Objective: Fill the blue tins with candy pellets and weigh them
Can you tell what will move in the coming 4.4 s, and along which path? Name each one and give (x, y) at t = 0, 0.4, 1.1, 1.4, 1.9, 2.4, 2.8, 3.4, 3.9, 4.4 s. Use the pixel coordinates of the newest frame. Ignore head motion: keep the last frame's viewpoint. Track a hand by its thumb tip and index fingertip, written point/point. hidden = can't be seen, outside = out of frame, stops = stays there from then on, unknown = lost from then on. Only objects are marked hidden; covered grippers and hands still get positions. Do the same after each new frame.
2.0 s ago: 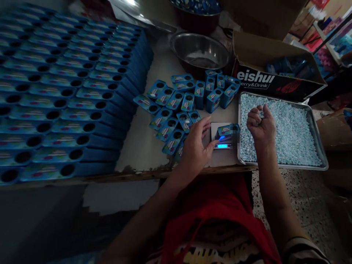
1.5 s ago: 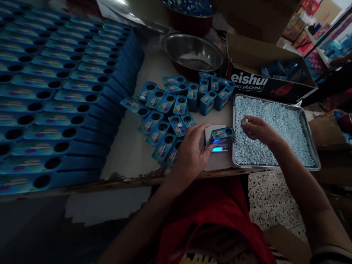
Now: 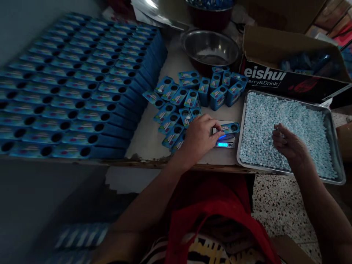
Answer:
blue candy tin: (229, 129) (229, 129) (229, 129) (229, 129) (227, 129) (243, 125) (241, 123) (240, 122) (240, 124) (166, 95)
left hand: (222, 131)/(219, 131) (236, 125)/(233, 125) (258, 128)/(256, 127) (234, 123)/(233, 116) (220, 136)/(221, 122) (238, 132)/(250, 128) (237, 133)/(249, 130) (237, 131)/(249, 128) (234, 128)/(243, 124) (174, 109)/(166, 85)
right hand: (274, 125)/(276, 127) (270, 123)/(273, 125) (256, 130)/(255, 132) (274, 122)/(273, 122) (266, 123)/(264, 121) (258, 127)/(256, 128) (255, 130)/(255, 128) (250, 132)/(251, 127) (248, 129)/(249, 124) unknown

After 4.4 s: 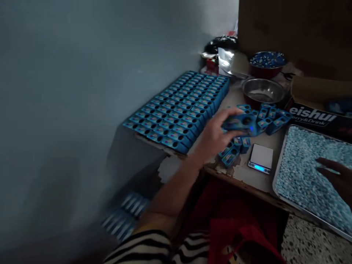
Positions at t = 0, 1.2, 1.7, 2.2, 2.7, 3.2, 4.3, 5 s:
blue candy tin: (241, 124) (189, 151) stops
blue candy tin: hidden (214, 119) (265, 143) (269, 154) (269, 154) (269, 154) (271, 153) (304, 161)
blue candy tin: (231, 157) (231, 157) (231, 157) (231, 157) (234, 146) (235, 143) stops
bunch of blue candy tins: (225, 141) (225, 141) (225, 141) (225, 141) (228, 134) (229, 131) stops
handful of pale blue candy pellets: hidden hidden hidden hidden hidden (343, 172) (332, 170) (347, 166)
left hand: (243, 133)/(243, 118) (181, 146)/(193, 147) (186, 148)/(194, 144) (217, 156)/(214, 141) (243, 152)/(224, 132) (240, 159)/(243, 147) (272, 157)/(273, 144) (312, 168)/(314, 157)

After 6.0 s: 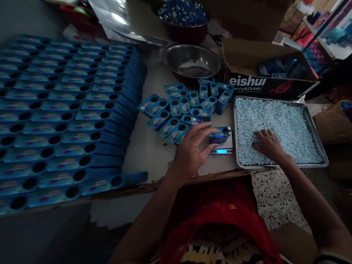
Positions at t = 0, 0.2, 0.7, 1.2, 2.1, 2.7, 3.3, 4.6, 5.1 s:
blue candy tin: (220, 134) (220, 133) (220, 133) (220, 133) (220, 133) (220, 133) (220, 133) (177, 114) (109, 142)
left hand: (215, 142)/(216, 129) (206, 140)/(206, 132) (223, 132)/(224, 118) (225, 127)/(223, 119) (204, 139)/(204, 129) (209, 134)/(212, 122) (219, 139)/(229, 117) (175, 114)/(163, 96) (120, 144)/(114, 129)
right hand: (255, 143)/(253, 135) (258, 134)/(262, 135) (263, 122)/(268, 127) (252, 132)/(255, 131) (232, 126)/(229, 130) (258, 134)/(259, 135) (249, 126)/(248, 124) (241, 125)/(240, 119) (193, 131)/(190, 131)

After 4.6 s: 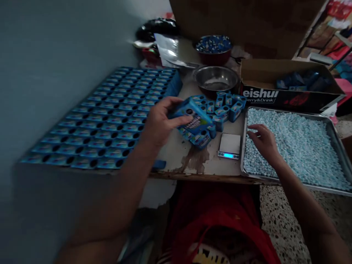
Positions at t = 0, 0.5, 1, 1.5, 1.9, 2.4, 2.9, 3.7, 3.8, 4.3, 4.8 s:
blue candy tin: (193, 117) (146, 133) (200, 121) (166, 116) (203, 149) (232, 139) (232, 139) (232, 139) (232, 139) (168, 128) (153, 153)
blue candy tin: hidden hidden (197, 138) (197, 138) (197, 138) (197, 138) (197, 138) (197, 138) (197, 138) (197, 138) (208, 138)
left hand: (190, 117)/(185, 103) (151, 135)/(150, 124) (198, 127)/(210, 117) (174, 121)/(169, 105) (205, 155)/(208, 141) (230, 144)/(235, 126) (204, 130)/(203, 122) (220, 132)/(224, 116) (225, 134)/(229, 117) (166, 130)/(169, 116) (145, 153)/(158, 146)
right hand: (248, 132)/(247, 127) (204, 133)/(202, 133) (217, 113)/(213, 120) (224, 110)/(222, 106) (249, 125)/(249, 119) (266, 143)/(267, 142) (234, 136)/(239, 136) (269, 126)/(275, 130) (274, 124)/(280, 128) (214, 134)/(211, 133) (216, 138)/(219, 138)

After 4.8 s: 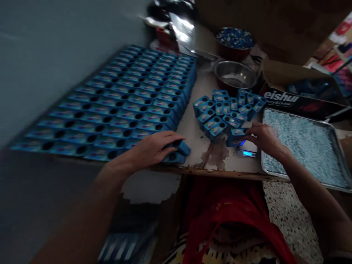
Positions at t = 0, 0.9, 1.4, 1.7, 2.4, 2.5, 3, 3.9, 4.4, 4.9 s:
blue candy tin: (178, 147) (170, 149) stops
blue candy tin: (238, 136) (253, 138) stops
handful of pale blue candy pellets: hidden hidden (296, 144) (291, 144) (269, 132) (268, 133) (267, 132) hidden hidden hidden
left hand: (177, 146)/(187, 140) (211, 148)/(213, 143) (236, 144)/(239, 138) (234, 149)/(237, 143) (230, 151)/(232, 143) (230, 151)/(232, 143) (228, 152)/(231, 144) (252, 136)/(252, 133) (260, 137)/(261, 136) (262, 136)/(260, 136)
right hand: (243, 136)/(244, 137) (278, 153)/(274, 146) (290, 147)/(291, 144) (284, 146)/(284, 145) (268, 138)/(262, 136) (268, 138)/(261, 135) (265, 135)/(262, 134) (278, 132)/(279, 136) (283, 137)/(279, 137) (287, 136)/(285, 137)

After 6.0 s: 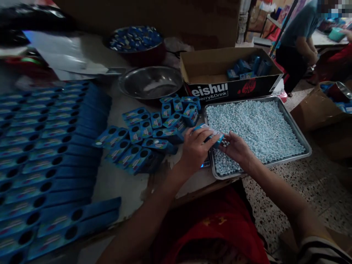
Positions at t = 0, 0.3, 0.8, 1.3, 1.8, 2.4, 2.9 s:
blue candy tin: (208, 136) (199, 139) (190, 149) (190, 149) (190, 149) (198, 146) outside
left hand: (211, 139)/(220, 136) (201, 144)/(193, 135) (186, 162)/(177, 147) (149, 182)/(143, 172) (152, 183)/(147, 172) (196, 152)/(199, 139) outside
right hand: (229, 131)/(225, 131) (224, 137)/(222, 132) (213, 138)/(215, 136) (196, 132)/(202, 134) (190, 134)/(193, 133) (212, 127)/(211, 126) (200, 112)/(205, 111)

